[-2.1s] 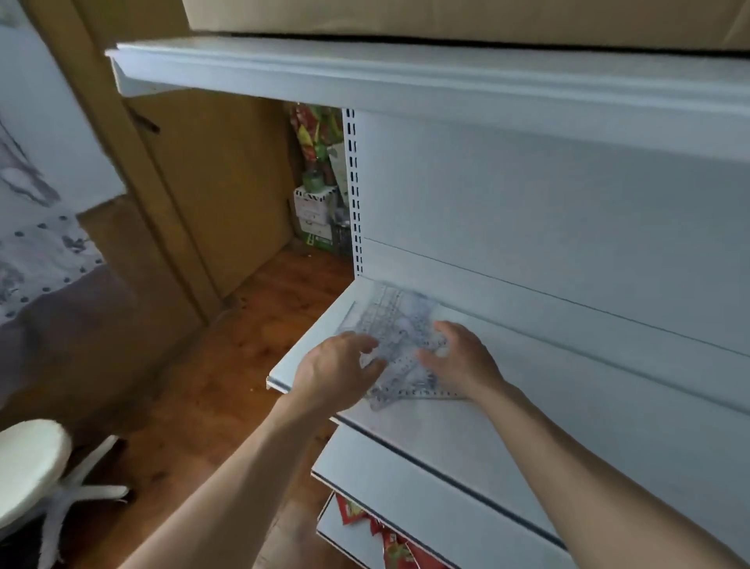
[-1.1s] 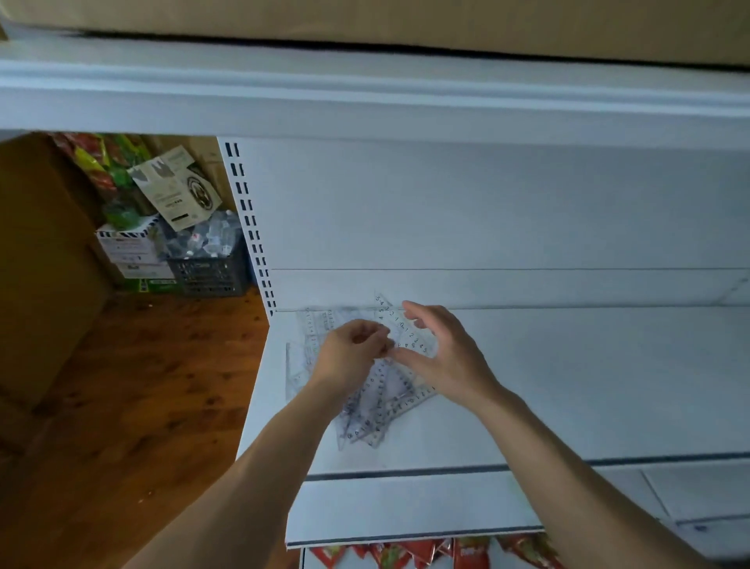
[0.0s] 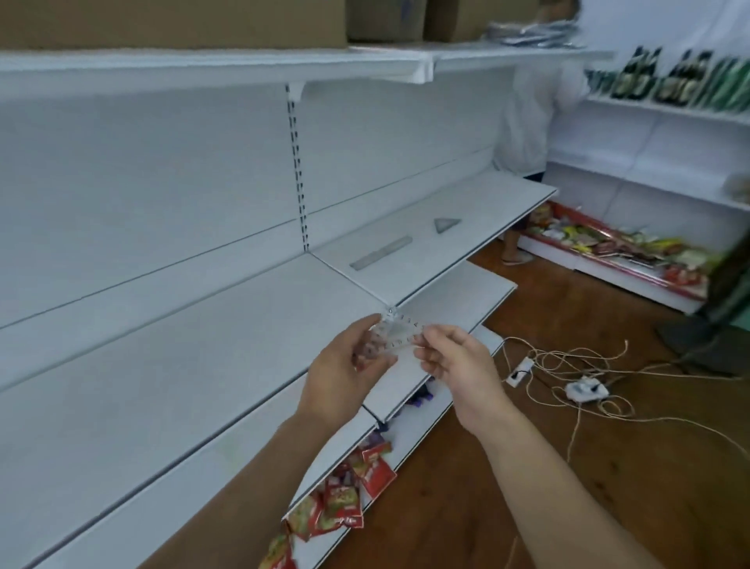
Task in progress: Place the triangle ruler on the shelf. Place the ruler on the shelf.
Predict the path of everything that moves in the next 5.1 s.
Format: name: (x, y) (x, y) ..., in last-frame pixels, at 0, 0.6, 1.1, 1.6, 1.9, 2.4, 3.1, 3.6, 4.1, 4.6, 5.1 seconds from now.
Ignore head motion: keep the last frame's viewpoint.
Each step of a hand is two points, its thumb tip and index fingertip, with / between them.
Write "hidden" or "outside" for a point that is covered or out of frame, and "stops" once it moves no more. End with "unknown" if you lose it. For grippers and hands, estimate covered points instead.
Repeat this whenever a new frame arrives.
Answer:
clear triangle ruler: (394, 332) (489, 273) (490, 226) (453, 214) (441, 215) (441, 223) stops
left hand: (396, 355)/(383, 316) (490, 278)/(480, 261) (488, 226)/(478, 221) (461, 212)/(447, 213) (445, 218)/(434, 214) (444, 224)/(433, 220) (446, 226)/(432, 224) (446, 226)/(433, 223) (446, 219)/(432, 221) (419, 242)/(398, 244) (301, 449)/(259, 477)
right hand: (423, 331)/(421, 332) (506, 282)/(508, 265) (504, 229)/(504, 219) (471, 213)/(466, 206) (457, 211)/(451, 205) (455, 220)/(451, 214) (456, 221)/(450, 215) (456, 222)/(451, 216) (455, 217)/(449, 212) (411, 224)/(399, 219) (273, 358)/(243, 349)

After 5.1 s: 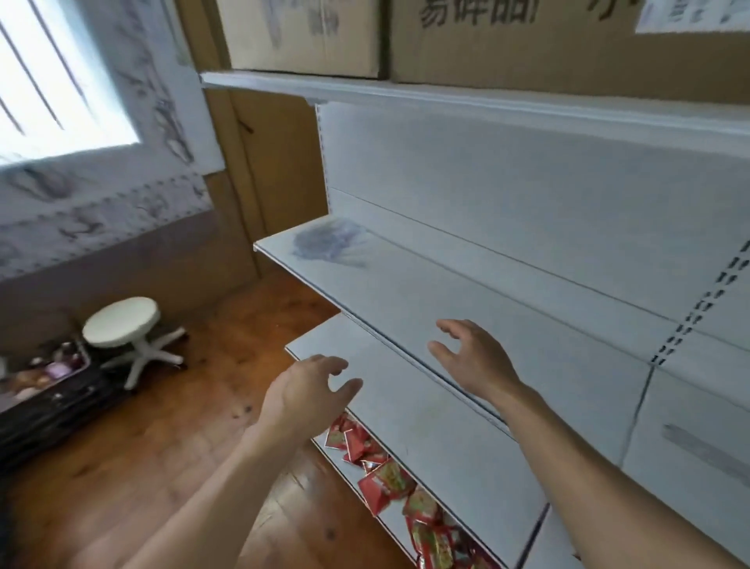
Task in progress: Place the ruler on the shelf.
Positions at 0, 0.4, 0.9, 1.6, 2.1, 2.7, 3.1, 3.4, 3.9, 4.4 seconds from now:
clear straight ruler: hidden hidden hidden hidden hidden (330, 217) (336, 209) (354, 236) (455, 406) outside
left hand: (361, 373)/(349, 358) (298, 324)/(289, 318) (285, 249)/(281, 247) (298, 218)/(302, 219) (298, 223)/(305, 220) (303, 217)/(311, 216) (319, 209)/(327, 209) (344, 223)/(350, 222) (436, 368)/(437, 356) (609, 510)/(630, 494)
right hand: (432, 339)/(437, 320) (339, 288)/(346, 277) (314, 233)/(325, 226) (312, 230)/(326, 226) (306, 228)/(325, 231) (336, 229)/(340, 225) (345, 224)/(346, 219) (365, 258)/(366, 250) (489, 482)/(499, 479) outside

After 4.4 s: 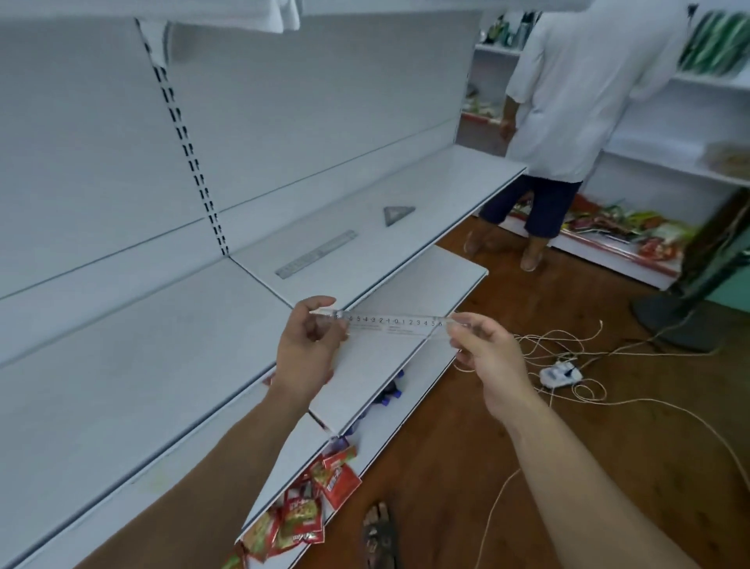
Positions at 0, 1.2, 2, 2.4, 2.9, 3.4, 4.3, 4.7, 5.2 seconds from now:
clear straight ruler: (387, 323) (331, 231) (316, 252) stops
left hand: (342, 323)/(337, 304) (306, 256)/(298, 236) (287, 274)/(278, 262) (290, 275)/(282, 262) (289, 273)/(284, 263) (290, 273)/(285, 262) (254, 348)/(228, 353) outside outside
right hand: (448, 323)/(448, 316) (360, 218)/(355, 207) (348, 236)/(336, 230) (352, 233)/(340, 230) (354, 233)/(345, 230) (354, 233)/(346, 230) (269, 287)/(254, 287) outside/(17, 555) outside

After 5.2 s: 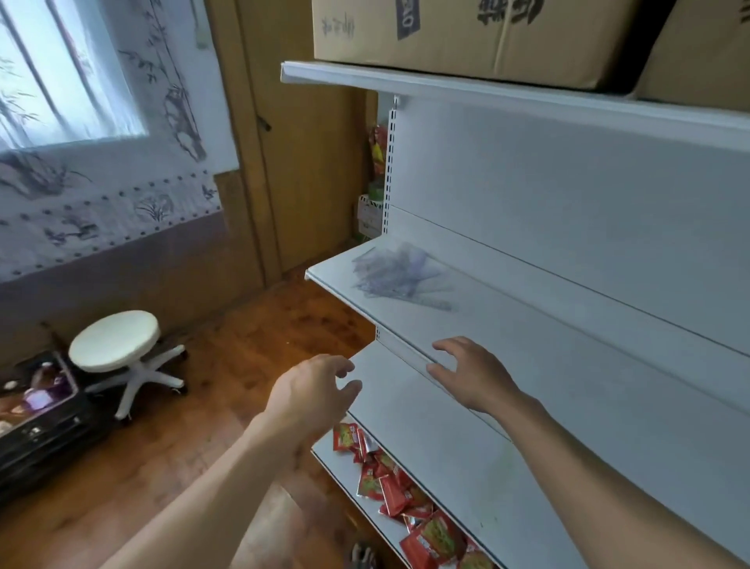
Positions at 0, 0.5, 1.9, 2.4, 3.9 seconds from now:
clear straight ruler: hidden hidden (472, 317) outside outside
left hand: (362, 372)/(356, 358) (355, 268)/(354, 263) (437, 264)/(445, 266) (611, 463)/(624, 454) outside
right hand: (428, 360)/(433, 341) (378, 286)/(391, 266) (460, 324)/(469, 303) outside outside

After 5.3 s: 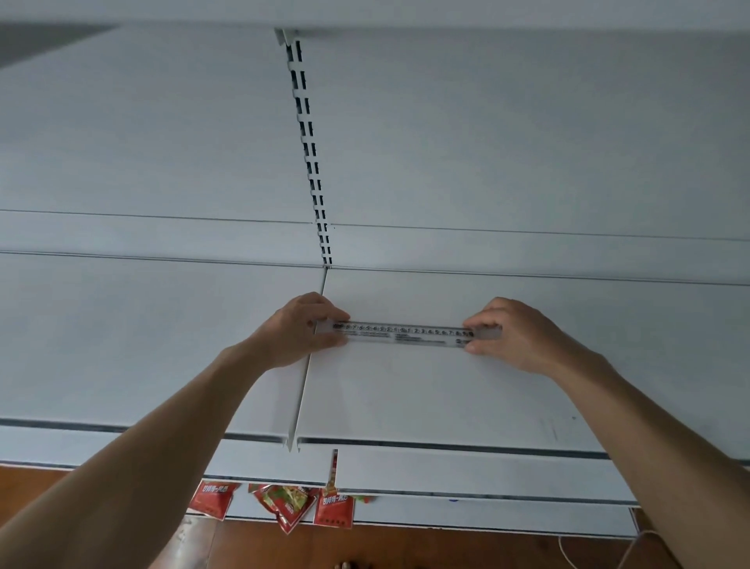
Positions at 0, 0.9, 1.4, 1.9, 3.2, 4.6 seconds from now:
clear straight ruler: (405, 334) (405, 334) (385, 333) stops
left hand: (343, 338)/(349, 320) (338, 332)/(335, 307) (275, 397)/(266, 373) outside outside outside
right hand: (465, 345)/(462, 324) (469, 342)/(469, 324) (376, 333)/(375, 325) outside outside outside

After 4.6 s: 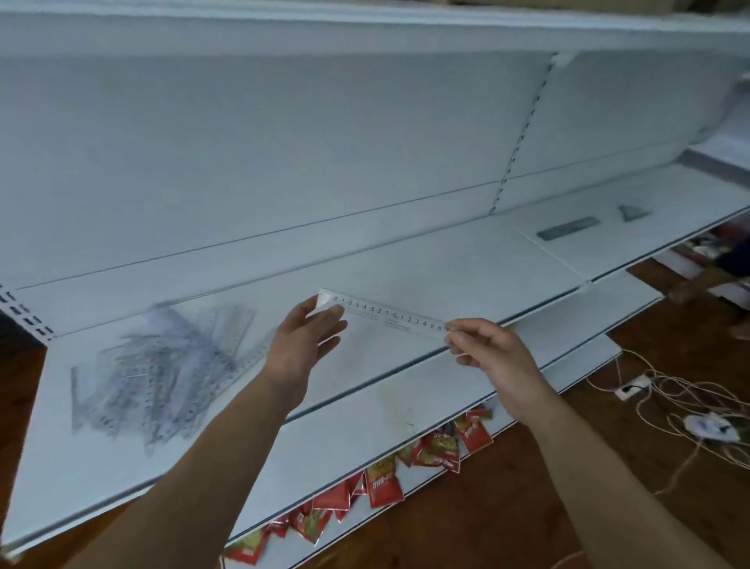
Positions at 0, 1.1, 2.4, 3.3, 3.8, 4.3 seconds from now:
clear straight ruler: (386, 314) (668, 271) (582, 217) (574, 222) stops
left hand: (339, 310)/(332, 298) (624, 264)/(628, 253) (559, 229)/(554, 219) (553, 235)/(548, 226) (553, 235)/(545, 223) (556, 221)/(541, 216)
right hand: (454, 336)/(445, 328) (722, 283)/(719, 282) (602, 220)/(591, 210) (593, 222)/(584, 217) (596, 221)/(588, 216) (591, 200)/(582, 201)

